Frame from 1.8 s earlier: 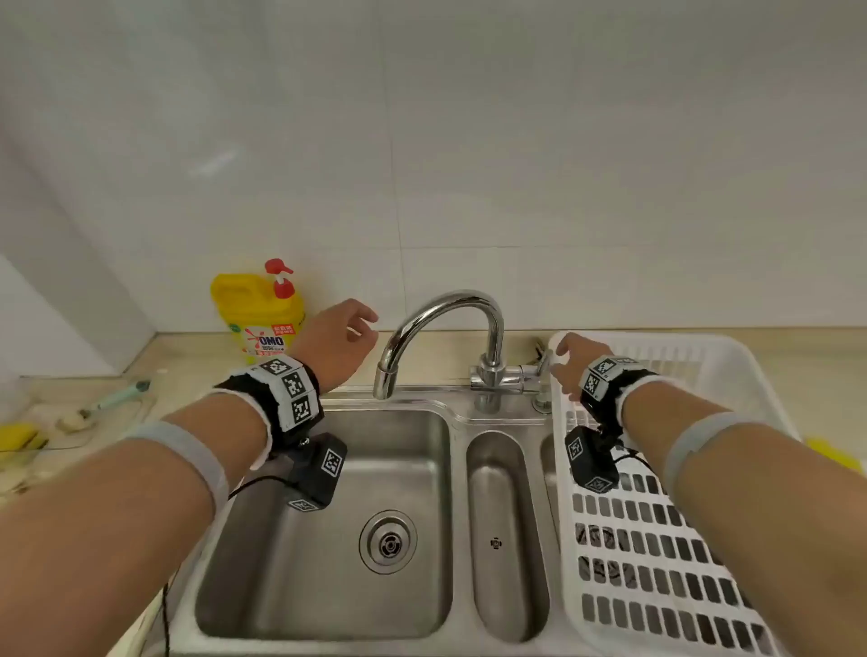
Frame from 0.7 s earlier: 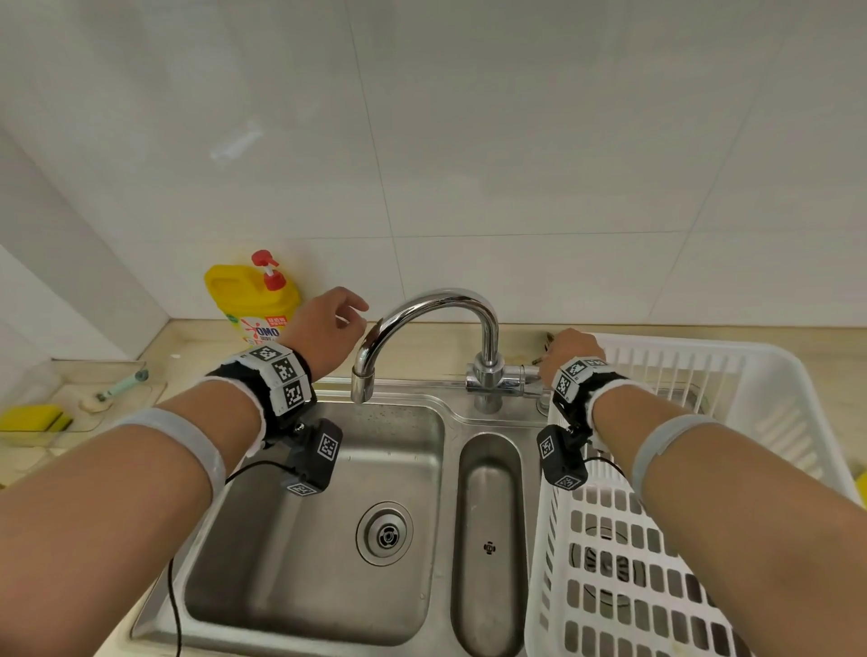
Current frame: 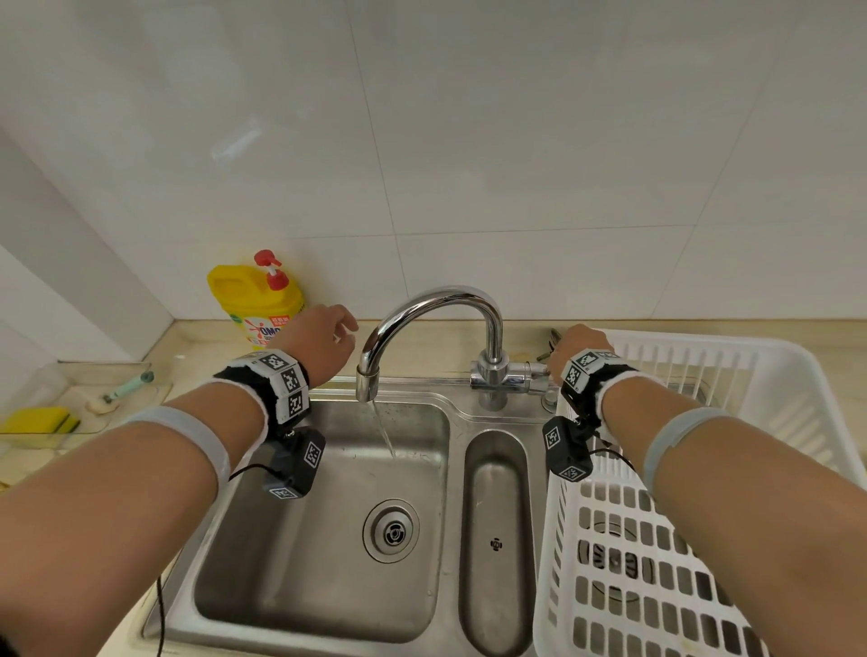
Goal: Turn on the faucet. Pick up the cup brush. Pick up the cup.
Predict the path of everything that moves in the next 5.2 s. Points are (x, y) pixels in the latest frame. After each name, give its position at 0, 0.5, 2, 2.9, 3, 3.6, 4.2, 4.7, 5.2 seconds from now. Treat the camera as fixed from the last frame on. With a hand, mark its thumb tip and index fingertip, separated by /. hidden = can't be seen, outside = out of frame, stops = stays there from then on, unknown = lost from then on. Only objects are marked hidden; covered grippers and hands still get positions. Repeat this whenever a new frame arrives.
green-handled sponge cup brush: (122, 392) (122, 392) (122, 392) (102, 392) (104, 392) (144, 345) (217, 387) (275, 415) (391, 452)
small clear glass cup: hidden hidden hidden (171, 442) (171, 442) (171, 442) (180, 427) (198, 418) (324, 461)
left hand: (348, 335)/(355, 330) (343, 345)/(349, 343) (294, 363)/(300, 360) (12, 426)/(25, 422) (16, 426)/(31, 420) (130, 438)/(147, 407) (184, 435)/(182, 415) (214, 424)/(207, 410) (334, 475)/(330, 453)
right hand: (565, 361)/(566, 366) (560, 360)/(564, 363) (472, 294)/(487, 276) (134, 393)/(139, 361) (127, 390)/(138, 372) (162, 342)/(190, 349) (247, 394)/(254, 407) (296, 426)/(311, 435) (422, 460)/(429, 470)

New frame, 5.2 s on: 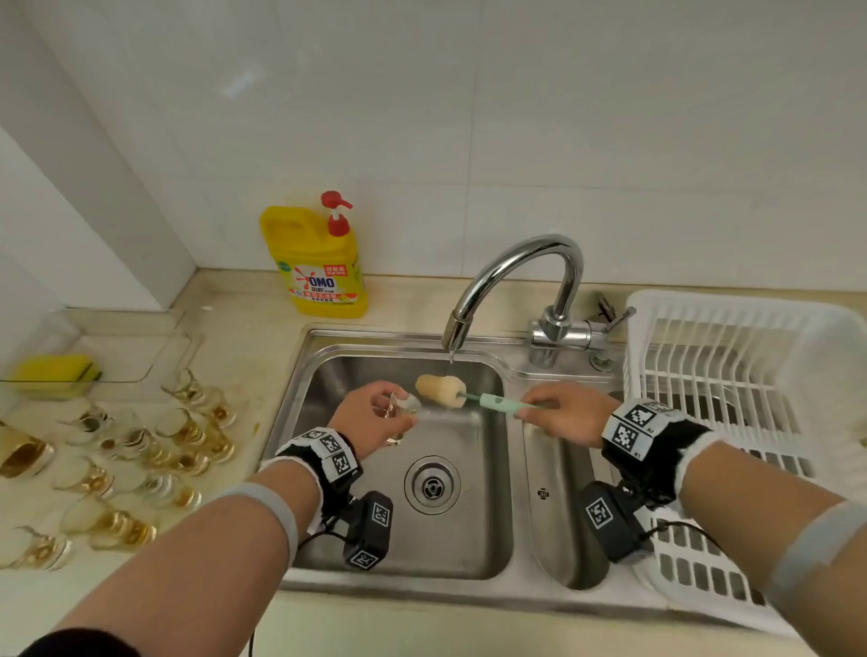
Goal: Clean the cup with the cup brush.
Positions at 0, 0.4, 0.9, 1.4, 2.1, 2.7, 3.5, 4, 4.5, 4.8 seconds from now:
green-handled sponge cup brush: (480, 400) (496, 377) (508, 363) (519, 371) (484, 374) (483, 369) (495, 374) (491, 369) stops
small clear glass cup: (401, 410) (428, 376) (429, 375) (442, 378) (419, 384) (420, 383) (434, 385) (433, 376) stops
left hand: (414, 424)/(406, 403) (437, 396)/(440, 369) (439, 392)/(431, 366) (449, 397)/(455, 368) (431, 396)/(427, 376) (412, 361)/(425, 373) (431, 370)/(434, 386) (429, 366)/(433, 376) (426, 358)/(426, 380) (421, 362)/(428, 373)
right hand: (516, 406)/(517, 417) (539, 394)/(531, 390) (548, 382)/(535, 369) (563, 385)/(553, 372) (523, 385)/(511, 377) (523, 380)/(525, 374) (531, 375)/(527, 377) (525, 374)/(534, 384) (519, 372)/(525, 381) (518, 370)/(523, 376)

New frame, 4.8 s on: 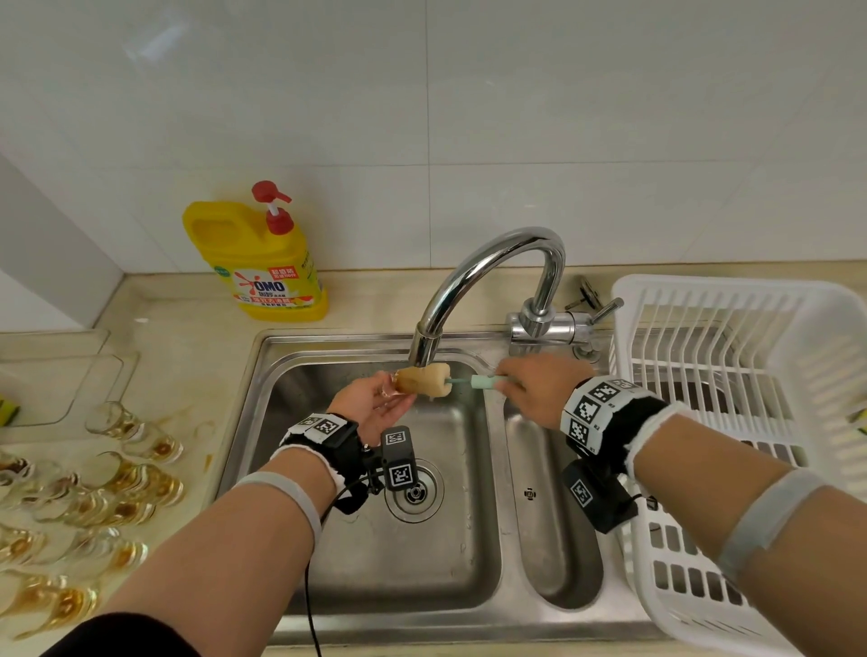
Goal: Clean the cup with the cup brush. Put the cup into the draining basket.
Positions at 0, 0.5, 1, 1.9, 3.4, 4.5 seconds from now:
green-handled sponge cup brush: (465, 382) (471, 377) (479, 382) (483, 381) (470, 381) (574, 416)
small clear glass cup: (400, 382) (396, 381) (409, 386) (408, 391) (413, 386) (496, 446)
left hand: (390, 373)/(400, 382) (391, 359)/(396, 381) (400, 368)/(401, 384) (402, 377)/(417, 393) (407, 373)/(412, 388) (501, 442)/(498, 424)
right hand: (498, 380)/(504, 385) (508, 379)/(506, 372) (521, 390)/(512, 376) (519, 381)/(519, 385) (499, 379)/(503, 379) (629, 443)/(610, 427)

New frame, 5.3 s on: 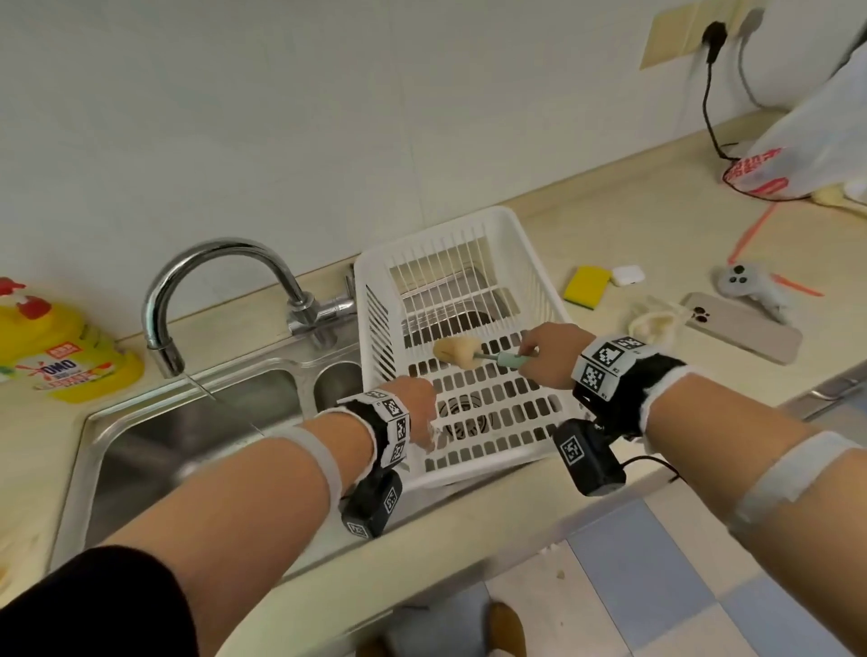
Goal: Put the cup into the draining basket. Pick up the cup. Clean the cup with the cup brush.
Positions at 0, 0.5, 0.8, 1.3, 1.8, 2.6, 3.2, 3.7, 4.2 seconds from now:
green-handled sponge cup brush: (485, 356) (458, 343) (351, 354) (128, 479) (95, 485) (205, 410) (240, 373) (216, 385) (219, 393)
small clear glass cup: (436, 433) (420, 454) stops
small clear glass cup: outside outside outside outside outside (137, 442) (209, 403) (202, 409) (208, 413)
left hand: (432, 445)/(423, 420) (430, 450)/(433, 429) (327, 400)/(329, 390) outside outside (143, 452)/(127, 436) (224, 406)/(213, 386) (209, 414)/(210, 388) (181, 408)/(195, 403)
right hand: (523, 366)/(522, 361) (493, 347)/(494, 351) (382, 349)/(392, 353) (171, 476)/(179, 478) (126, 493)/(139, 492) (232, 407)/(240, 405) (264, 358)/(261, 360) (247, 372)/(249, 372) (240, 379)/(258, 382)

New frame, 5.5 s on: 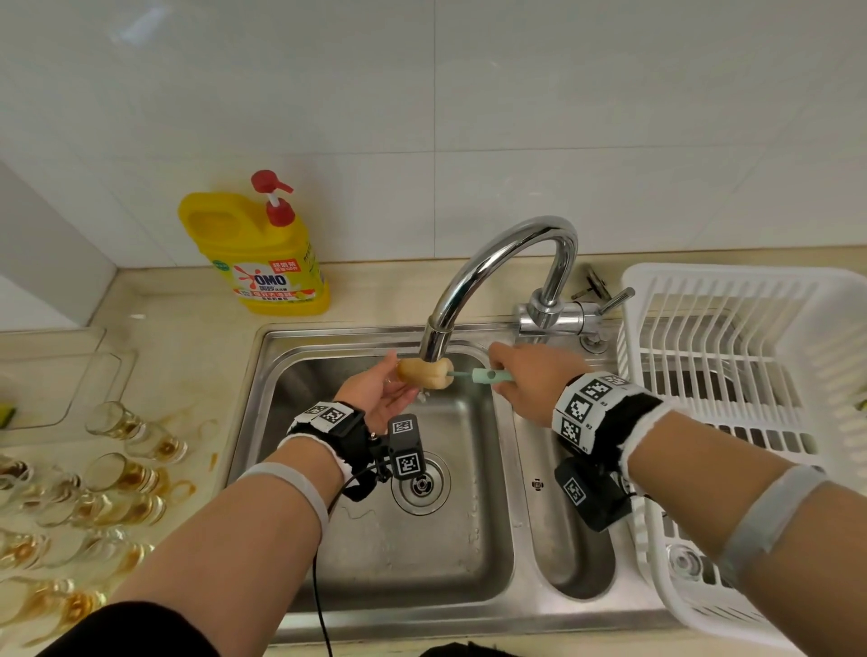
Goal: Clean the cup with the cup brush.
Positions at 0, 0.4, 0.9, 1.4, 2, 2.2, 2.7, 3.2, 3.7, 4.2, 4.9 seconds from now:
green-handled sponge cup brush: (463, 374) (462, 376) (484, 372) (479, 377) (466, 381) (475, 376) (517, 373) (513, 365) (475, 372) (495, 381) (543, 412)
small clear glass cup: (405, 371) (407, 373) (403, 374) (414, 380) (409, 377) (412, 373) (428, 386) (424, 377) (421, 376) (394, 395) (441, 395)
left hand: (399, 354)/(407, 365) (400, 361)/(408, 362) (391, 357)/(402, 378) (409, 362)/(416, 381) (406, 368)/(407, 376) (406, 361)/(408, 371) (417, 373)/(409, 369) (411, 370)/(425, 384) (414, 366)/(419, 372) (392, 380)/(378, 368) (459, 396)/(447, 380)
right hand: (493, 377)/(500, 373) (490, 375)/(492, 374) (518, 375)/(514, 367) (514, 379)/(517, 377) (494, 381)/(496, 376) (508, 376)/(510, 374) (561, 377)/(555, 370) (559, 372)/(551, 364) (513, 368)/(513, 366) (536, 385)/(535, 377) (581, 429)/(596, 427)

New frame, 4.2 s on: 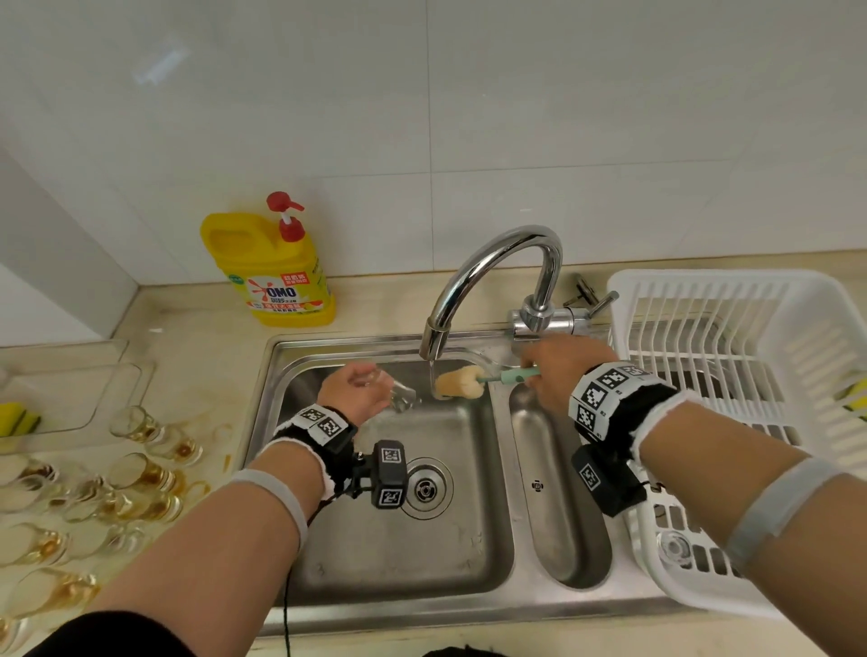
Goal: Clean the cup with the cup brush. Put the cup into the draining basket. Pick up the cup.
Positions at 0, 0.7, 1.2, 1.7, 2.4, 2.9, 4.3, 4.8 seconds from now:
green-handled sponge cup brush: (490, 378) (534, 404) (611, 390) (833, 419) (826, 441) (742, 392) (283, 433) (369, 413)
small clear glass cup: (397, 394) (442, 388) (502, 400) (718, 468) (667, 514) stops
small clear glass cup: (142, 507) hidden hidden hidden hidden hidden hidden (260, 436)
left hand: (395, 381)/(382, 371) (457, 393)/(446, 379) (522, 419)/(522, 387) (746, 479)/(721, 443) (690, 512)/(664, 486) (691, 455)/(668, 454) (149, 507)/(110, 491) (292, 444)/(278, 428)
right hand: (528, 380)/(527, 374) (569, 417)/(584, 416) (663, 409)/(662, 413) outside outside (791, 406)/(787, 425) (317, 450)/(328, 459) (398, 429)/(414, 435)

